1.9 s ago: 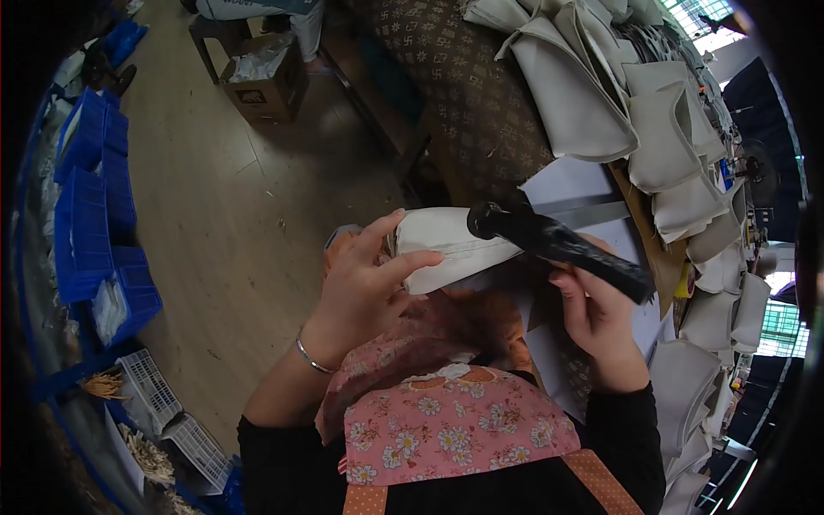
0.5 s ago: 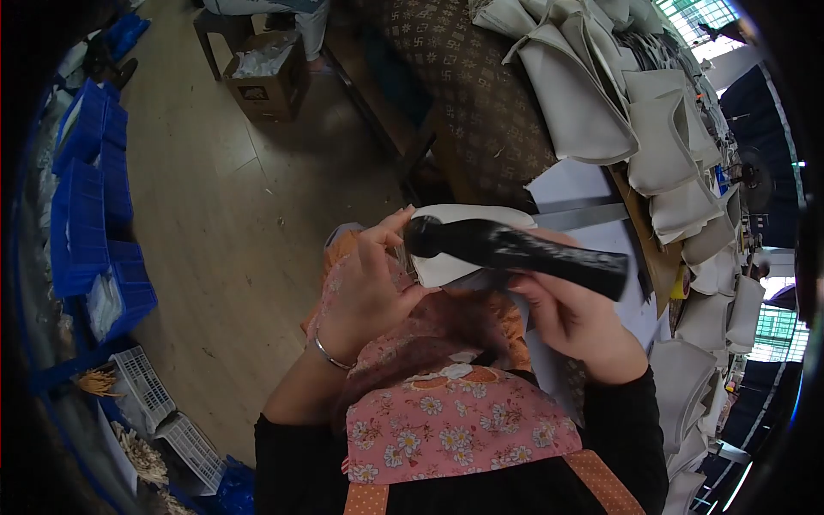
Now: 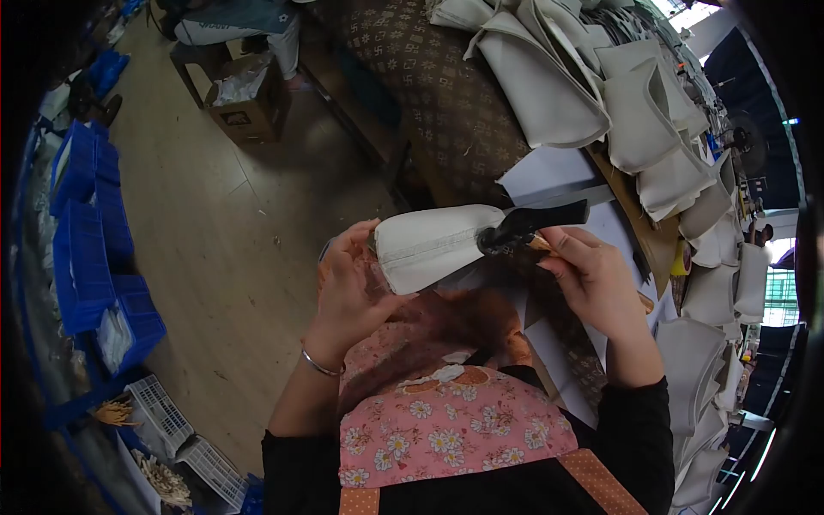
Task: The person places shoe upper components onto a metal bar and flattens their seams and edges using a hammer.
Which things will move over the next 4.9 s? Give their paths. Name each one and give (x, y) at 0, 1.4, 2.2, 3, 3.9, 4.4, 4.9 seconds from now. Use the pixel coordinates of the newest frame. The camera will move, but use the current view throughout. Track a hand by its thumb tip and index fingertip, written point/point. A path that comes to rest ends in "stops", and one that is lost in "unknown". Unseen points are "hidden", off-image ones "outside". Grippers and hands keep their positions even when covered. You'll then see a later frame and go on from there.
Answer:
hammer with black head and wooden handle: (534, 232) (624, 278) (620, 290) stops
white shoe upper: (435, 247) (324, 290) (367, 299) (321, 271) (359, 268) (392, 261) (428, 251)
left hand: (413, 287)/(366, 230) (287, 292)/(313, 267) (330, 259)/(359, 254) (352, 275)/(344, 233) (323, 260)/(365, 231) (326, 232)/(368, 236) (395, 275)/(363, 234)
right hand: (546, 262)/(539, 230) (619, 288)/(629, 272) (607, 287)/(614, 276) stops

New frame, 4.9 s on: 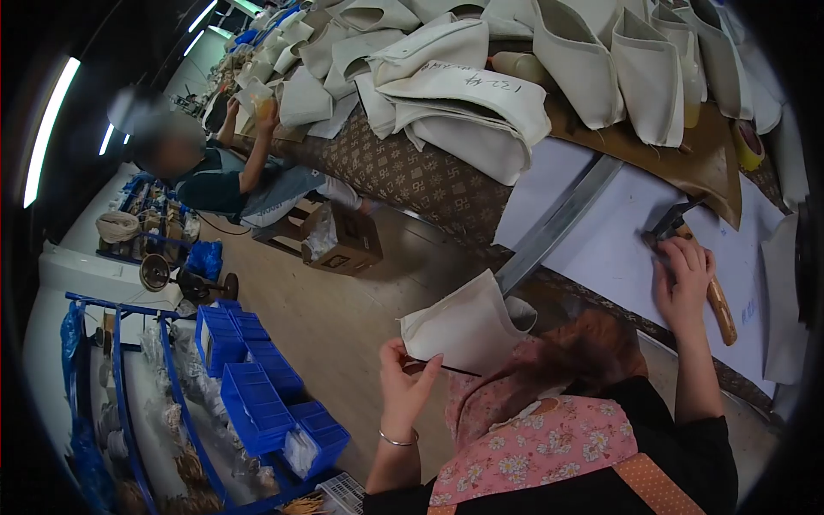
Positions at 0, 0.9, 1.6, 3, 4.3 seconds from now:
hammer with black head and wooden handle: (690, 245) (690, 245) (690, 245) (600, 262) (527, 270)
white shoe upper: (463, 328) (461, 324) (484, 320) (481, 317) (469, 317)
left hand: (439, 359)/(408, 339) (412, 349)/(415, 338) (457, 321)/(465, 310) (469, 318)/(487, 296) (455, 335)/(454, 323)
right hand: (665, 265)/(665, 247) (665, 262)/(665, 245) (665, 264)/(664, 246) (617, 283)/(607, 249) (562, 276)/(521, 258)

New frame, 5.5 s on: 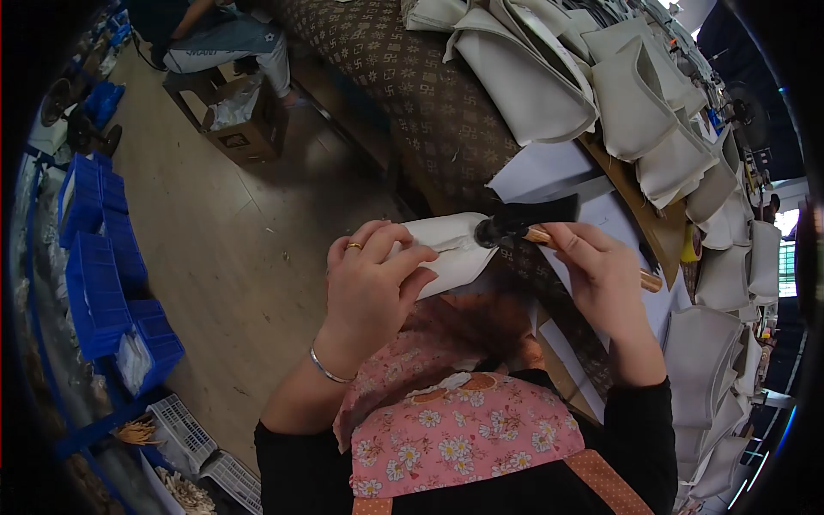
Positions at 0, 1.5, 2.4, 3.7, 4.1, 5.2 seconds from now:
hammer with black head and wooden handle: (538, 229) (535, 230) (541, 232) (479, 234) (582, 225) (544, 232)
white shoe upper: (444, 251) (437, 251) (429, 253) (424, 260) (434, 253) (398, 270)
left hand: (424, 275)/(428, 261) (401, 298)/(400, 270) (381, 309)/(392, 275) (396, 313)/(363, 243) (416, 307)/(372, 230) (371, 321)/(338, 247)
right hand: (572, 258)/(544, 220) (550, 257)/(530, 232) (541, 263)/(511, 248) (521, 263)/(477, 225) (603, 251)/(587, 216) (561, 265)/(555, 220)

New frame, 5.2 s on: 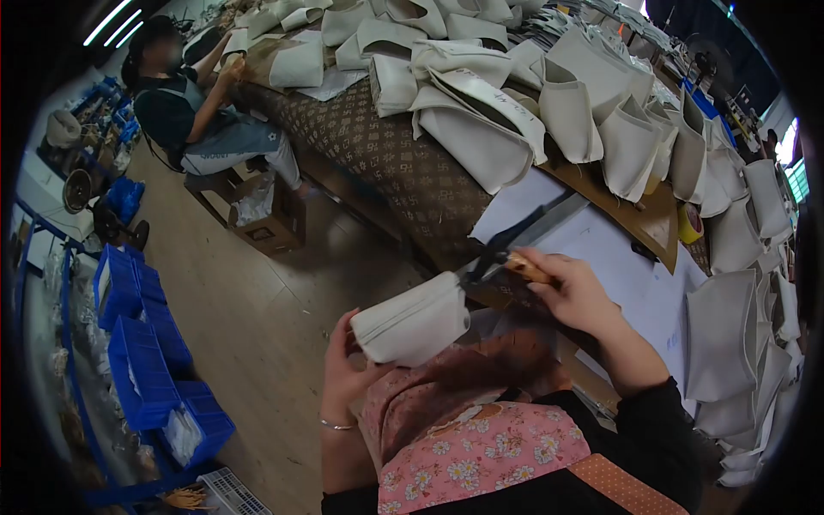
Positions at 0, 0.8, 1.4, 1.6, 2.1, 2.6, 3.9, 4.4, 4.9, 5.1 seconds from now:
hammer with black head and wooden handle: (515, 260) (605, 260) (606, 258) (611, 270) stops
white shoe upper: (412, 322) (371, 5) (376, 41) stops
white shoe upper: (476, 148) (476, 148) (472, 152) (467, 175) (445, 203) (401, 220) (387, 444) (387, 429) (356, 358) (411, 320)
white shoe upper with handwriting: (489, 103) (489, 103) (489, 103) (489, 103) (491, 139) (490, 114) (467, 139) stops
left hand: (392, 364)/(357, 310) (477, 123)/(453, 81) (469, 167)/(479, 161) (448, 179)/(463, 177) (422, 240)/(441, 230) (366, 258)/(372, 260) (367, 416)/(373, 408) (304, 437)/(315, 389) (332, 374)/(321, 359) (393, 335)/(385, 322)
right hand: (540, 284)/(519, 247) (610, 276)/(618, 252) (610, 275)/(623, 248) (605, 269)/(618, 238) (446, 152)/(419, 109) (439, 120)/(422, 84) (388, 437)/(384, 401) (390, 451)/(380, 438) (380, 370)/(367, 355) (442, 323)/(433, 311)

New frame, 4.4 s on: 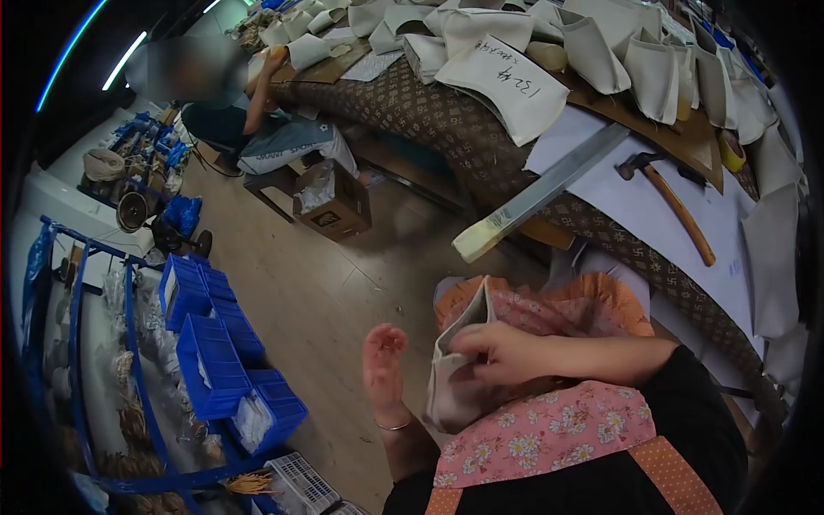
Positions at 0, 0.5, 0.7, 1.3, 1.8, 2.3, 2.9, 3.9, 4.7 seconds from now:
hammer with black head and wooden handle: (662, 193) (662, 193) (662, 193) (662, 193) (662, 193) (662, 193) (657, 188) (654, 193) (583, 156)
white shoe upper: (461, 367) (427, 288) (478, 236) (508, 227) (498, 219) (515, 210) (523, 215) (532, 207) (518, 200)
left hand: (375, 372)/(388, 327) (405, 310)/(393, 296) (462, 255)/(454, 244) (477, 246)/(471, 232) (457, 258)/(468, 242) (499, 219)/(505, 204) (513, 211)/(517, 202) (526, 201)/(535, 187) (515, 212)/(523, 202)
right hand: (464, 384)/(455, 371) (453, 296)/(439, 285) (508, 243)/(499, 235) (524, 209)/(517, 197) (530, 204)/(525, 196) (537, 205)/(526, 180) (663, 210)/(672, 187) (664, 214)/(669, 195) (606, 179)/(585, 143)

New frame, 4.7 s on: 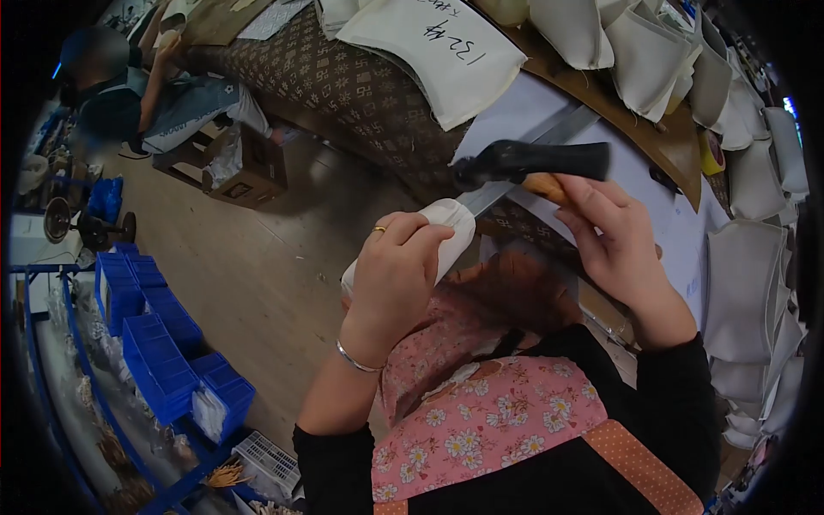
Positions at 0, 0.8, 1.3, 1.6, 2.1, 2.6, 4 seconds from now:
hammer with black head and wooden handle: (541, 176) (516, 193) (490, 220) (512, 204) (474, 238) (481, 215) (450, 243)
white shoe upper: (435, 238) (426, 246) (418, 250) (406, 259) (401, 262) (392, 264) (391, 271)
left hand: (432, 246)/(444, 233) (404, 281)/(426, 250) (410, 284)/(414, 261) (409, 313)/(399, 281) (408, 311)/(400, 277) (388, 319)/(379, 281) (399, 308)/(343, 295)
right hand: (568, 214)/(549, 167) (556, 229)/(519, 192) (546, 242)/(503, 208) (555, 230)/(512, 198) (519, 243)/(491, 222) (517, 247)/(476, 220) (486, 268)/(425, 253)

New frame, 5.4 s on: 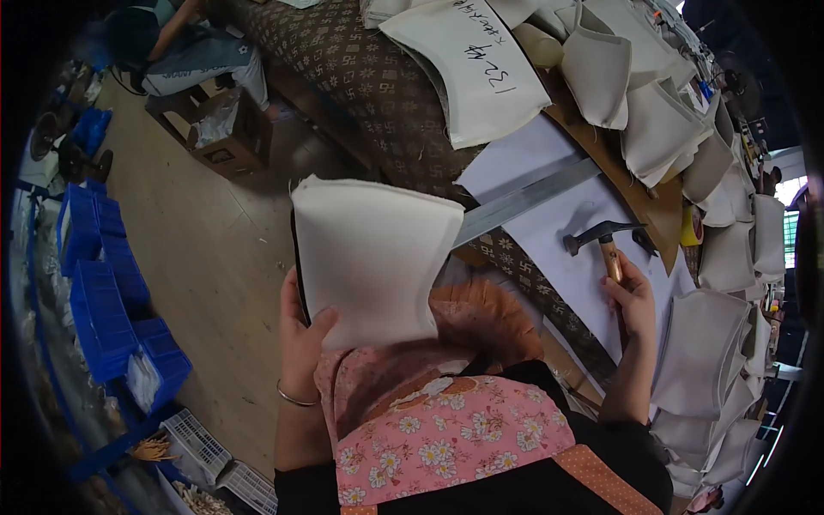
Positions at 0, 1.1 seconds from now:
white shoe upper: (373, 261) (410, 267)
left hand: (333, 308)/(298, 261) (345, 290)/(363, 274)

